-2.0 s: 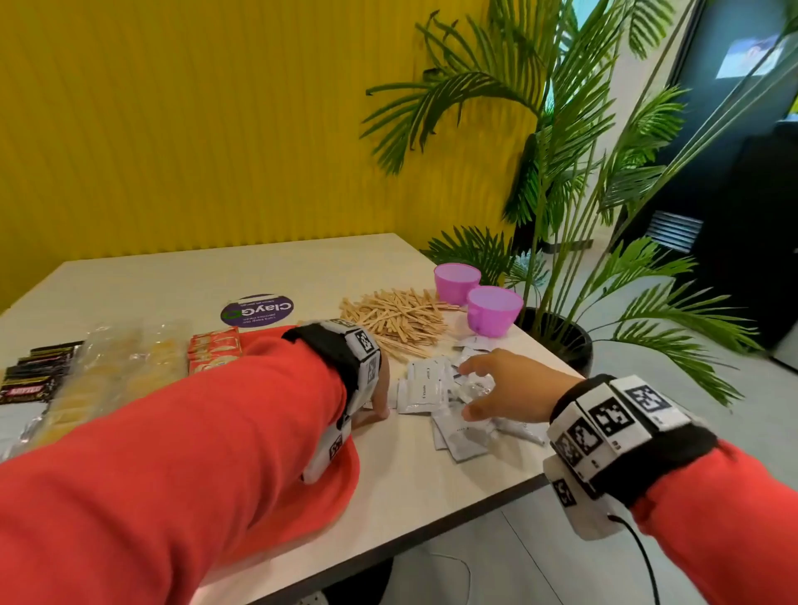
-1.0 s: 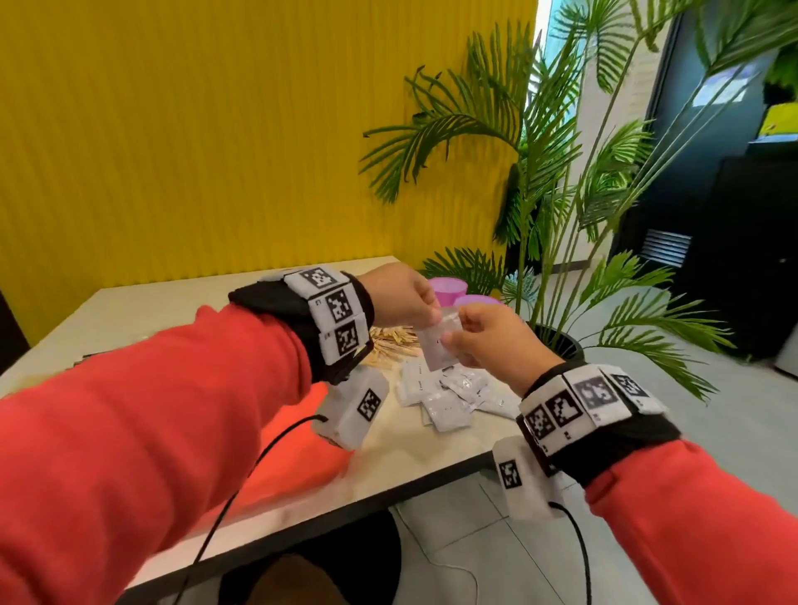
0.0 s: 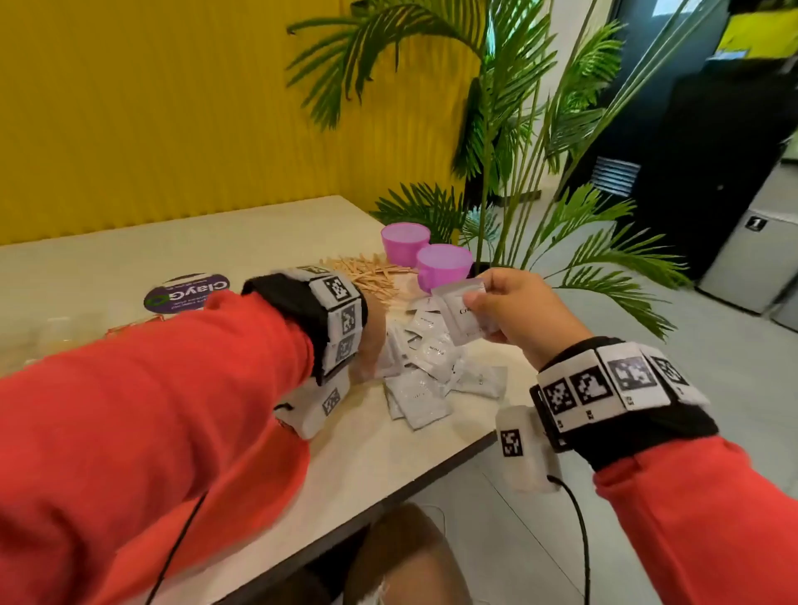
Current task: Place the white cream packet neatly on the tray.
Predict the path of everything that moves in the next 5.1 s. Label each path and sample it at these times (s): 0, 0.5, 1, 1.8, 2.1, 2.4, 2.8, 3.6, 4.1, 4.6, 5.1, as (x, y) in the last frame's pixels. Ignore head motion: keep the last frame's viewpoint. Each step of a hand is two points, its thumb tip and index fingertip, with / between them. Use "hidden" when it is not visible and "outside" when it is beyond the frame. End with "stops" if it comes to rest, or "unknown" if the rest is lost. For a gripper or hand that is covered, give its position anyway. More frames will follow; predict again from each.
stack of white cream packets: hidden (351, 341) (327, 264) (310, 271) (349, 283) (347, 272) (330, 258) (295, 299) (300, 316) (312, 315) (306, 323)
white cream packet: (460, 311) (391, 341) (330, 264) hidden hidden hidden hidden hidden hidden hidden hidden
white cream packet: hidden hidden hidden hidden hidden hidden hidden (406, 396) (356, 294) (315, 313) hidden
white cream packet: hidden hidden hidden hidden hidden hidden hidden hidden (386, 395) (392, 396) (378, 421)
left hand: (374, 371)/(370, 352) (346, 339)/(354, 325) (367, 281)/(376, 275) (346, 267)/(342, 278) (373, 304)/(349, 285) (372, 297)/(333, 248) (351, 276)/(331, 235) (294, 239)/(310, 243) (318, 262)/(325, 262) (333, 309)/(325, 263) (331, 298)/(324, 264)
right hand: (461, 294)/(462, 293) (394, 319)/(393, 331) (336, 251)/(339, 247) (393, 359)/(382, 332) (369, 309)/(371, 312) (343, 295)/(334, 293) (327, 263)/(320, 271) (413, 406)/(388, 379) (368, 294)/(382, 296) (400, 404)/(373, 379) (386, 410)/(367, 405)

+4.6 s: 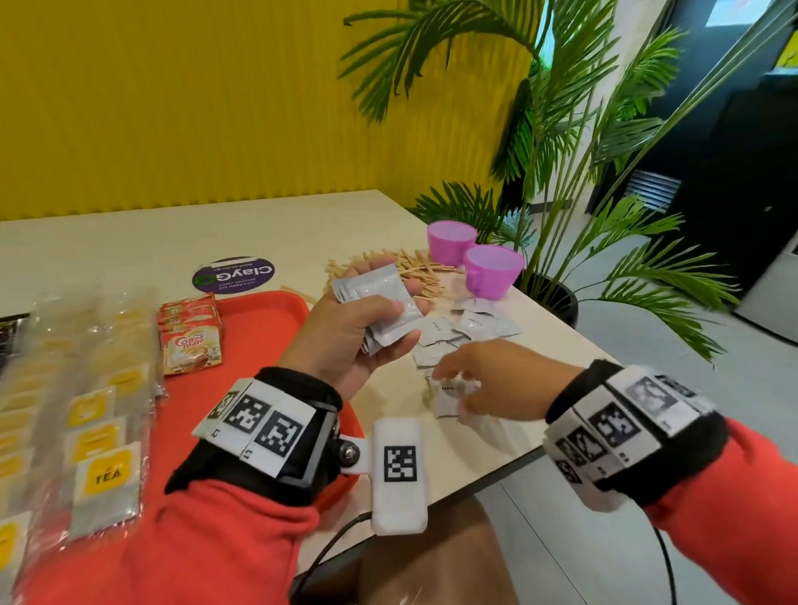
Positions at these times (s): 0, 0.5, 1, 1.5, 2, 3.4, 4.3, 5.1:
stack of white cream packets: (379, 306) (373, 313) (380, 318) (378, 314) (380, 312) (421, 311) (441, 334) (406, 319)
white cream packet: (449, 395) (434, 419) (435, 418) (443, 312) (380, 310) hidden hidden hidden
white cream packet: hidden hidden hidden hidden hidden (504, 357) (484, 331) hidden
left hand: (399, 301)/(397, 253) (399, 289)/(396, 254) (414, 284)/(407, 257) (433, 298)/(408, 263) (406, 303)/(405, 261) (451, 333)/(459, 291) (478, 287)/(474, 289) (440, 320)/(435, 291)
right hand: (454, 404)/(424, 376) (440, 409)/(419, 402) (447, 435)/(419, 392) (448, 305)/(452, 295) (472, 322)/(447, 314) (505, 366)/(502, 353) (483, 325)/(483, 316) (487, 397)/(464, 389)

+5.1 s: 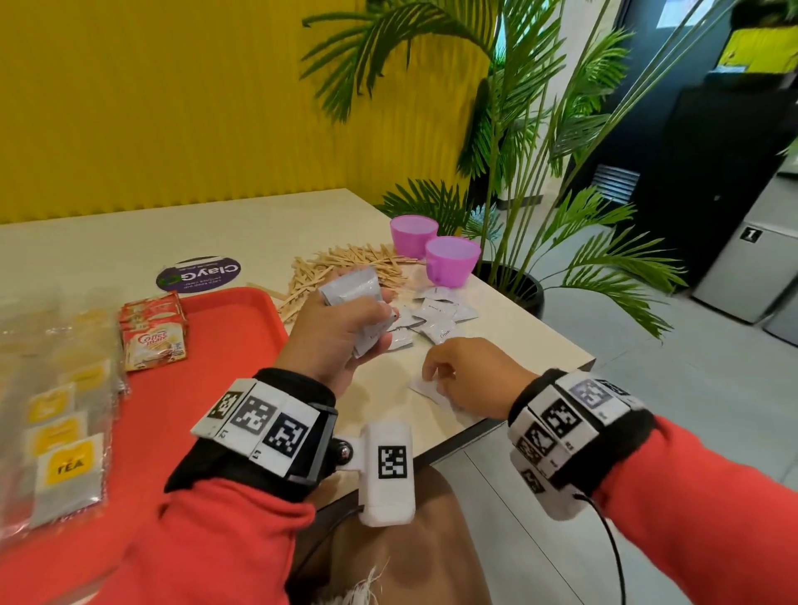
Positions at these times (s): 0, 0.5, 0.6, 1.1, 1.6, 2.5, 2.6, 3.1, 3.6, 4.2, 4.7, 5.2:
stack of white cream packets: (358, 303) (363, 312) (364, 314) (362, 305) (356, 300) (346, 306) (347, 310) (313, 298) (306, 297) (326, 307) (325, 304) (310, 303)
white cream packet: (431, 390) (434, 372) (431, 318) (369, 298) hidden hidden hidden hidden hidden hidden hidden hidden
white cream packet: hidden hidden hidden hidden (439, 394) (377, 293) (362, 302) hidden hidden hidden hidden hidden
white cream packet: hidden hidden hidden hidden hidden hidden hidden (382, 339) (386, 393) (394, 322) (336, 297) hidden
white cream packet: hidden hidden hidden hidden hidden hidden hidden (372, 324) (372, 324) (372, 324) (372, 324) (377, 343)
left hand: (390, 303)/(385, 276) (400, 298)/(381, 274) (401, 291)/(381, 275) (388, 301)/(379, 278) (380, 296)/(372, 274) (364, 284)/(374, 275) (372, 287)/(375, 280) (336, 291)/(329, 278) (331, 288)/(323, 274) (357, 308)/(348, 276) (357, 309)/(348, 277) (336, 304)/(330, 275)
right hand: (442, 375)/(422, 370) (428, 368)/(449, 370) (427, 313)/(426, 318) (437, 313)/(425, 305) (443, 446)/(420, 392) (387, 287)/(387, 276) (369, 295)/(374, 285) (404, 361)/(399, 360) (412, 467)/(377, 392) (395, 323)/(381, 291) (358, 267)/(355, 286) (398, 359)/(387, 344)

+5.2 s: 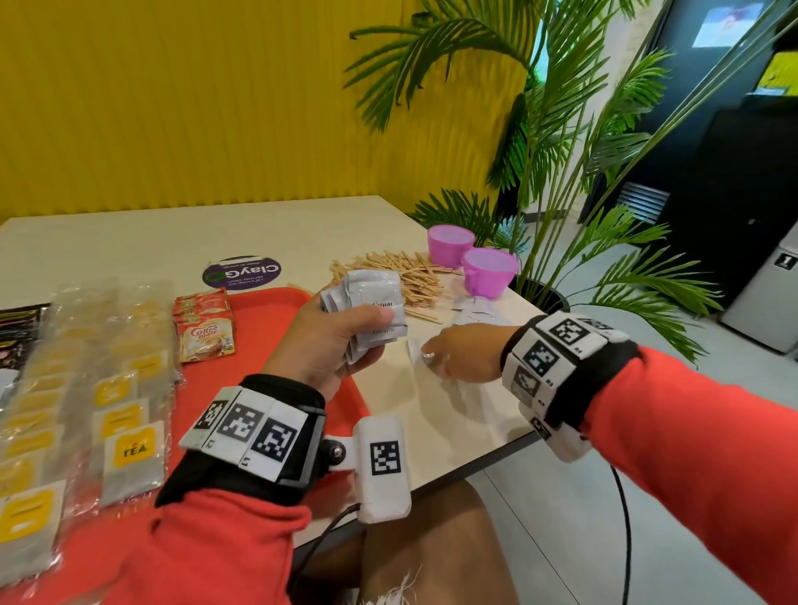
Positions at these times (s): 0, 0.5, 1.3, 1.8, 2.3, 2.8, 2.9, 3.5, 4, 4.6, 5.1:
stack of white cream packets: (367, 307) (369, 307) (351, 310) (341, 302) (336, 294) (344, 298) (342, 298) (340, 302) (346, 308) (312, 333) (291, 364)
white cream packet: (423, 351) (429, 372) (384, 297) (344, 294) hidden hidden hidden hidden hidden hidden hidden
white cream packet: hidden hidden hidden hidden hidden (418, 382) (414, 389) (409, 371) (361, 299) hidden hidden
left hand: (392, 310)/(387, 281) (394, 306)/(389, 277) (377, 296)/(379, 276) (364, 298)/(360, 281) (358, 288)/(350, 272) (365, 294)/(362, 284) (364, 295)/(359, 281) (364, 299)/(357, 283) (373, 306)/(364, 279) (351, 319)/(348, 299) (326, 326)/(304, 320)
right hand: (440, 367)/(427, 351) (443, 381)/(428, 348) (388, 279)/(388, 287) (444, 289)/(446, 290) (460, 334)/(473, 322) (420, 404)/(418, 368) (420, 419)/(407, 361) (419, 360)/(416, 367) (366, 276)/(368, 303) (290, 344)/(273, 313) (270, 404)/(227, 367)

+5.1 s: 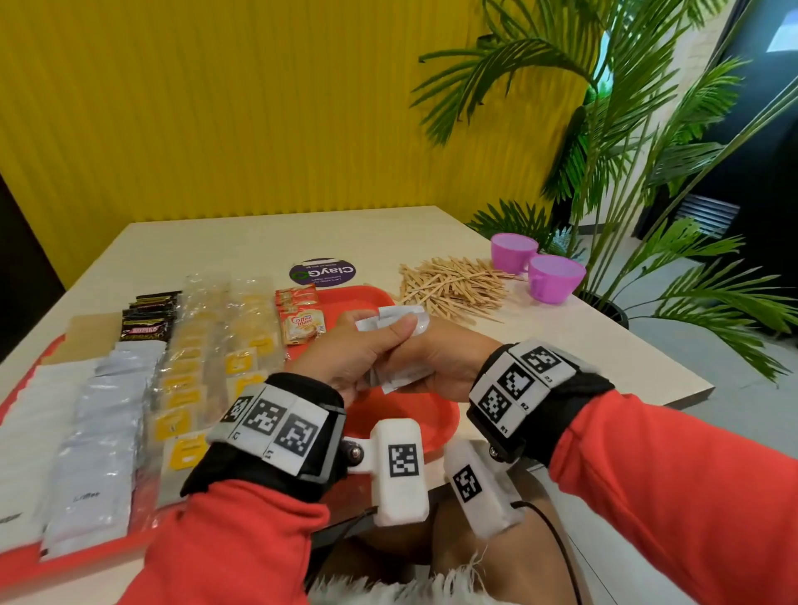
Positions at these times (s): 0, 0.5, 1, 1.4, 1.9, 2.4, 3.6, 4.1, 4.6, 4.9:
stack of white cream packets: (393, 346) (384, 382) (378, 385) (381, 385) (378, 403) (353, 390) (313, 352) (316, 357) (315, 364) (316, 374)
left hand: (427, 313)/(396, 311) (405, 378)/(379, 346) (375, 418)/(371, 339) (366, 404)/(349, 331) (371, 421)/(377, 360) (349, 385)/(344, 361) unknown
right hand: (380, 377)/(345, 344) (369, 426)/(364, 399) (375, 433)/(403, 335) (396, 430)/(397, 341) (379, 440)/(373, 344) (362, 405)/(354, 345) (315, 366)/(320, 321) (302, 294)/(300, 313) (308, 270)/(302, 316) (309, 261)/(324, 306)

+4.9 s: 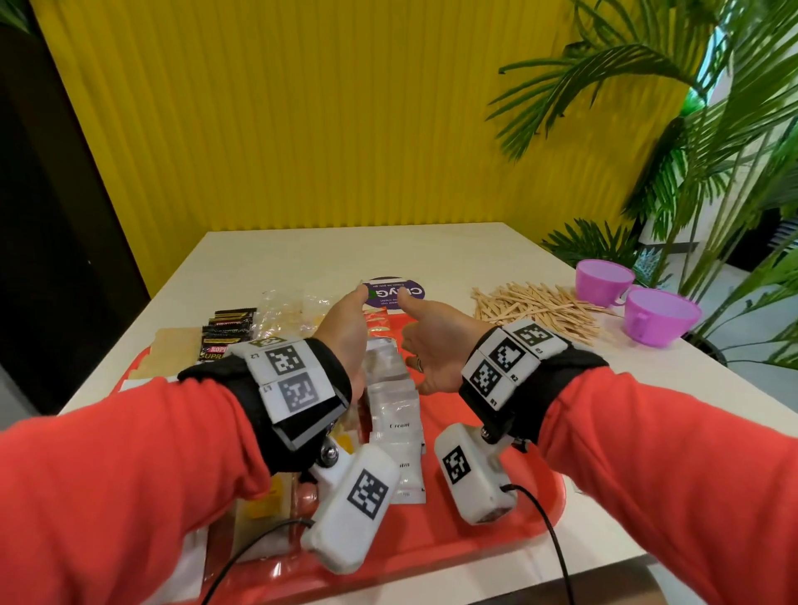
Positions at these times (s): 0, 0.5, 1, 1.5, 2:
left hand: (368, 284)/(391, 302) (370, 290)/(392, 304) (379, 290)/(403, 316) (376, 294)/(406, 316) (366, 298)/(377, 314)
right hand: (394, 290)/(400, 336) (381, 290)/(373, 327) (384, 301)/(383, 345) (394, 314)/(392, 359) (383, 301)/(402, 337)

